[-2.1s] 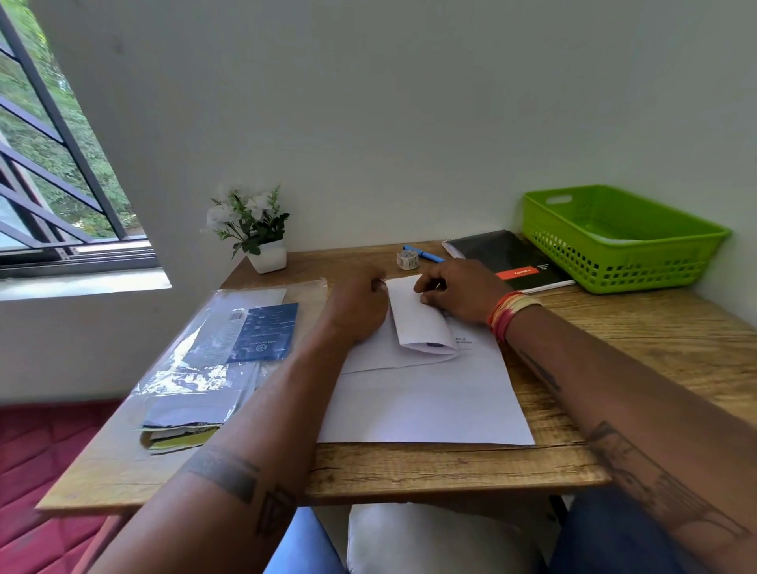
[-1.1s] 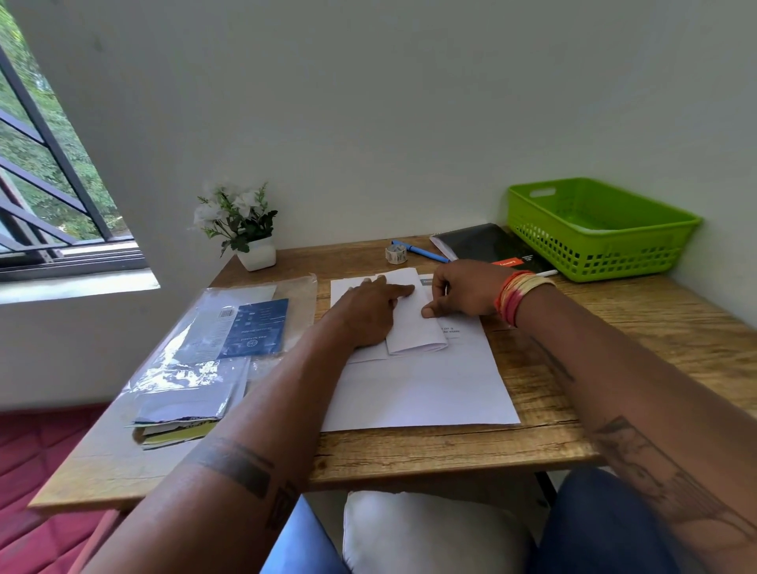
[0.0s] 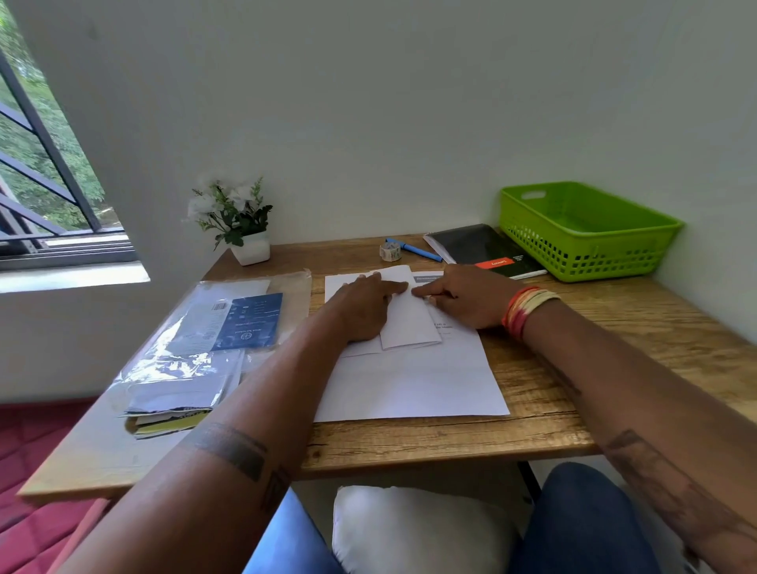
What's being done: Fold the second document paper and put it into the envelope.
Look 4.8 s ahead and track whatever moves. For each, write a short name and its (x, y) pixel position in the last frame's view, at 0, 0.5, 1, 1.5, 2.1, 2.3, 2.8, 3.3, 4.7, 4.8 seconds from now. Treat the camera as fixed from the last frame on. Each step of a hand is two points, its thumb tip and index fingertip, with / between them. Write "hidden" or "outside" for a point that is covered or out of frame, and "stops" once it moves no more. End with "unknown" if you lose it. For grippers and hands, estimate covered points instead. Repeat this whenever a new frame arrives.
folded white document paper: (403, 312) (405, 313) (411, 317) (418, 322) (424, 321) (425, 321) (426, 321) (427, 319) (432, 312) (432, 309)
left hand: (382, 292)/(404, 280) (382, 294)/(403, 280) (389, 291)/(409, 278) (401, 294)/(411, 279) (409, 294)/(403, 282) (409, 293)/(403, 282) (409, 293)/(402, 286) (409, 294)/(403, 284) (415, 303)/(409, 278) (416, 301)/(410, 276)
right hand: (429, 293)/(411, 286) (437, 284)/(409, 268) (418, 264)/(421, 267) (405, 268)/(418, 261) (409, 266)/(420, 257) (408, 266)/(420, 251) (409, 265)/(423, 245) (401, 265)/(422, 252) (422, 267)/(435, 246) (421, 268)/(433, 246)

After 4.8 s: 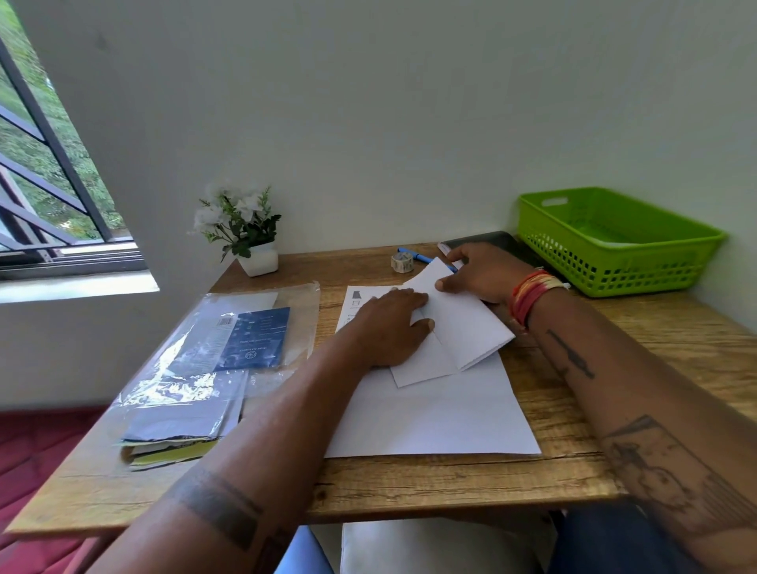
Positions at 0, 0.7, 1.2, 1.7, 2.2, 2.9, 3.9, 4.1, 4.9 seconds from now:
folded white document paper: (447, 325) (429, 315) (408, 320) (408, 327) (410, 331) (414, 334) stops
left hand: (430, 318)/(423, 290) (415, 313)/(393, 248) (372, 294)/(382, 268) (378, 298)/(372, 275) (382, 303)/(386, 286) (393, 311)/(412, 292) (395, 309)/(407, 289) (395, 309)/(405, 288) (395, 308)/(397, 287)
right hand: (436, 282)/(447, 257) (411, 268)/(406, 277) (413, 301)/(402, 292) (411, 306)/(400, 295) (412, 308)/(404, 303) (418, 320)/(431, 309) (442, 354)/(420, 318) (441, 321)/(420, 318) (433, 295)/(406, 282)

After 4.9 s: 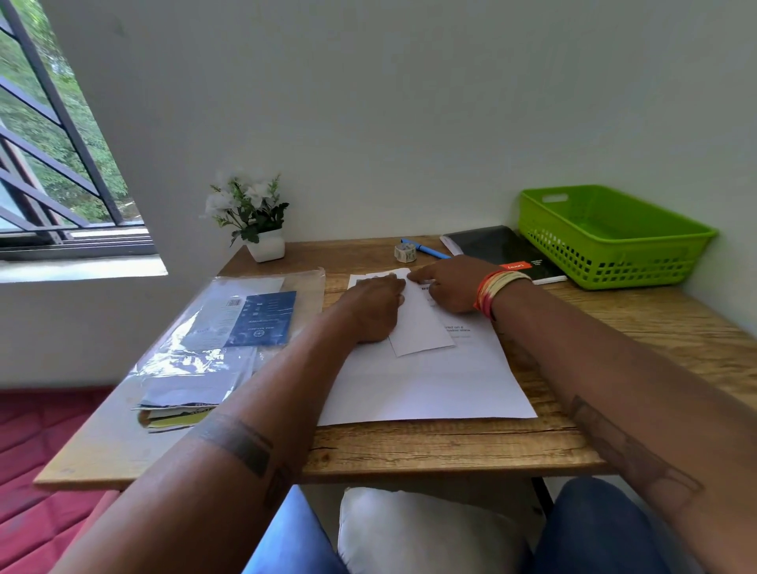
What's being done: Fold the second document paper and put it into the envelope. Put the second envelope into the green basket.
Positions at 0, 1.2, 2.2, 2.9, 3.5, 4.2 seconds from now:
folded white document paper: (416, 315) (416, 316) (401, 320) stops
white envelope with yellow lining: hidden hidden (208, 361) (131, 335) (124, 296) (259, 302)
left hand: (397, 295)/(399, 275) (396, 295)/(400, 274) (198, 352)/(218, 353) (124, 312)/(69, 257) (160, 164)/(188, 130) (367, 269)/(360, 233)
right hand: (434, 283)/(408, 271) (436, 330)/(429, 284) (212, 417)/(201, 380) (142, 299)/(148, 307) (208, 147)/(189, 124) (365, 257)/(370, 258)

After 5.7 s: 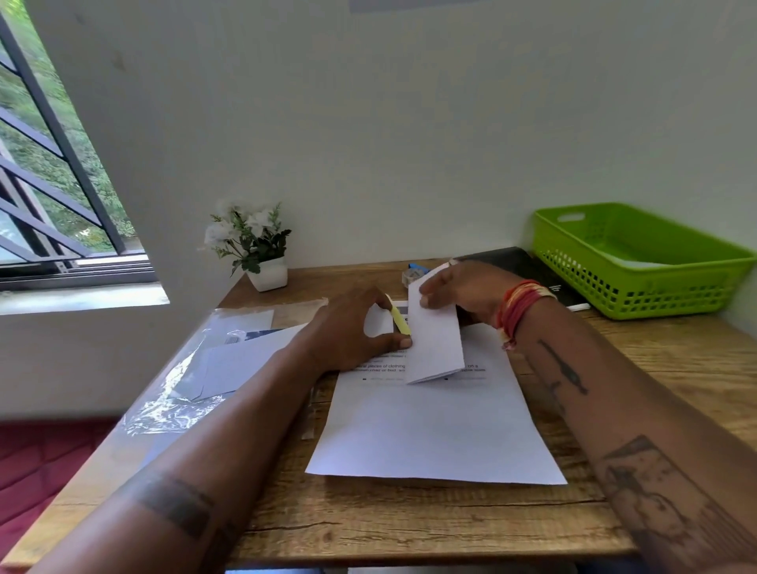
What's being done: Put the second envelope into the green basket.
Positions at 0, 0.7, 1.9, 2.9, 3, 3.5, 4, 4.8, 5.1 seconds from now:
folded white document paper: (433, 325) (437, 274) (440, 277) (428, 274) (417, 281) (417, 285) (414, 292) (408, 293) (413, 303)
white envelope with yellow lining: (278, 352) (279, 352) (278, 355) (281, 355) (279, 356) (278, 352) (282, 341) (289, 338) (292, 335)
left hand: (413, 340)/(390, 308) (415, 344)/(393, 309) (418, 340)/(394, 303) (420, 327)/(390, 295) (418, 326)/(387, 294) (416, 323)/(385, 291) (415, 338)/(381, 280) (417, 328)/(384, 270) (419, 329)/(389, 270)
right hand: (424, 303)/(421, 296) (449, 265)/(452, 239) (455, 264)/(459, 243) (411, 276)/(430, 261) (410, 269)/(413, 275) (443, 275)/(445, 258) (433, 294)/(433, 287) (403, 307)/(414, 306) (421, 291)/(426, 295)

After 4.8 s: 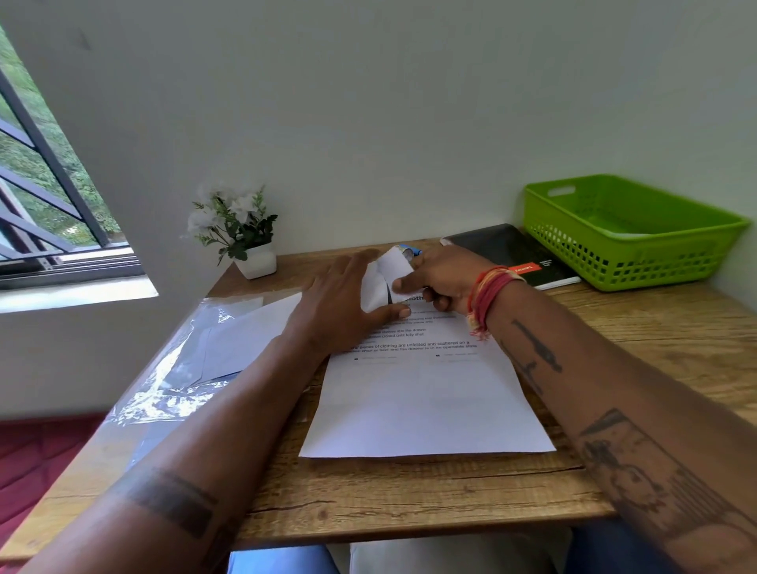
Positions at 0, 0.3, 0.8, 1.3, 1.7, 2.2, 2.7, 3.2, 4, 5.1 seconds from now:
white envelope with yellow lining: (278, 323) (281, 320) (291, 319) (295, 330) stops
left hand: (407, 307)/(373, 251) (410, 308)/(378, 250) (421, 314)/(394, 251) (399, 297)/(397, 286) (410, 321)/(397, 295) (419, 329)/(401, 294) (391, 309)/(402, 295) (392, 309)/(401, 295) (404, 293)/(390, 294) (401, 290)/(390, 292)
right hand: (393, 288)/(405, 286) (411, 271)/(416, 275) (408, 285)/(399, 286) (422, 276)/(424, 286) (410, 290)/(409, 294) (404, 296)/(406, 295) (401, 298)/(411, 284) (401, 318)/(422, 314) (408, 334)/(427, 323) (406, 332)/(427, 321)

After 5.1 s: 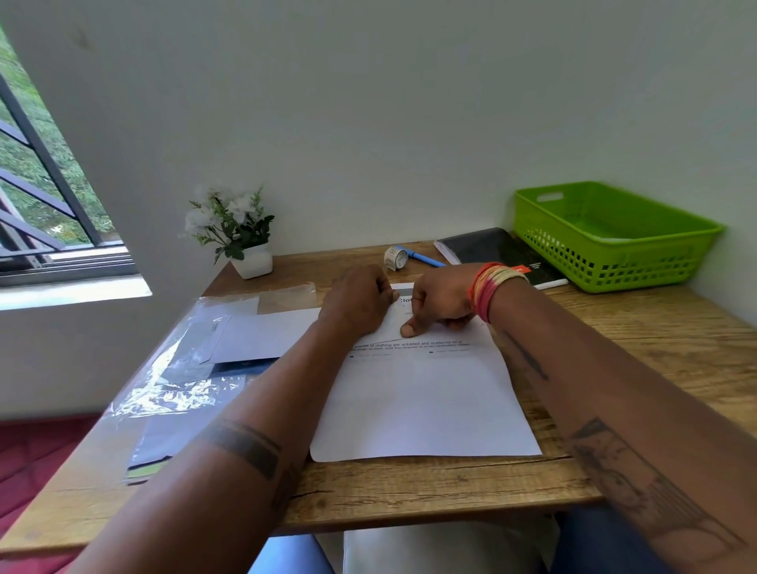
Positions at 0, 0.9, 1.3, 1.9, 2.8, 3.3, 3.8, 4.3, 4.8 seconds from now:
white envelope with yellow lining: (296, 329) (318, 296) (372, 306) (447, 319) (435, 327) (452, 327) (443, 327) (423, 344) (423, 344)
left hand: (395, 290)/(385, 292) (410, 226)/(395, 220) (431, 128)/(430, 146) (348, 302)/(340, 312) (418, 329)/(409, 300) (419, 332)/(410, 302) (412, 316)/(404, 298) (393, 258)/(383, 248) (390, 260)/(380, 234)
right hand: (401, 331)/(421, 321) (411, 256)/(419, 266) (434, 163)/(427, 162) (389, 353)/(405, 304) (450, 327)/(468, 295) (490, 325)/(521, 297) (469, 294)/(480, 284) (405, 253)/(401, 247) (408, 252)/(411, 234)

